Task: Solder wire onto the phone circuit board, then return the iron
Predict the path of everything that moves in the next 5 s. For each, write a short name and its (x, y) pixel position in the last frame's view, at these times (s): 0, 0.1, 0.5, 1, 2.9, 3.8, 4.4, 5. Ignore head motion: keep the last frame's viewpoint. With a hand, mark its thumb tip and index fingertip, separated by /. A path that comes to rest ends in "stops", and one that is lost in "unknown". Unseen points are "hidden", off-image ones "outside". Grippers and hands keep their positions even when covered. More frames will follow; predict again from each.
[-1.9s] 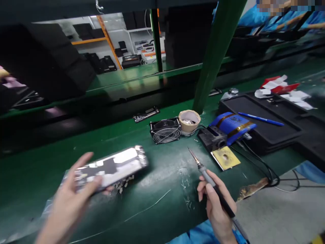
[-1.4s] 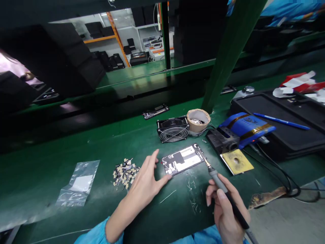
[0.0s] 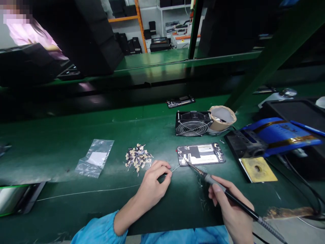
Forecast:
thin silver solder wire: (109, 190) (109, 190) (111, 188) (111, 186) (103, 198) stops
left hand: (169, 172)/(171, 178) (168, 172)/(171, 179) (170, 171)/(172, 177) (171, 174)/(173, 180) (195, 187)/(195, 183) (183, 156)/(183, 160) stops

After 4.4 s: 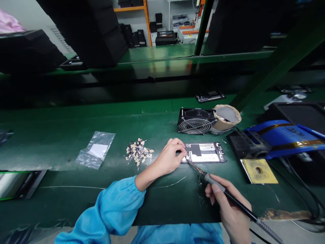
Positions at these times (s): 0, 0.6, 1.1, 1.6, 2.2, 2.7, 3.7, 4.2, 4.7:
phone frame with circuit board: (204, 152) (204, 152) (204, 152) (204, 152) (202, 153) (168, 161) (156, 95) stops
soldering iron: (223, 190) (224, 190) (223, 190) (230, 192) (253, 160) (249, 186) (254, 193) (304, 188) (287, 172)
left hand: (184, 153)/(184, 158) (185, 153)/(185, 157) (185, 153)/(185, 157) (185, 153)/(185, 158) (195, 163)/(193, 146) (166, 164)/(172, 154) unknown
right hand: (228, 186)/(217, 172) (226, 187)/(217, 172) (226, 186)/(216, 171) (224, 186)/(218, 172) (243, 149)/(238, 140) (241, 178)/(236, 167) (250, 182)/(241, 173) (301, 175)/(291, 179) (277, 157)/(260, 152)

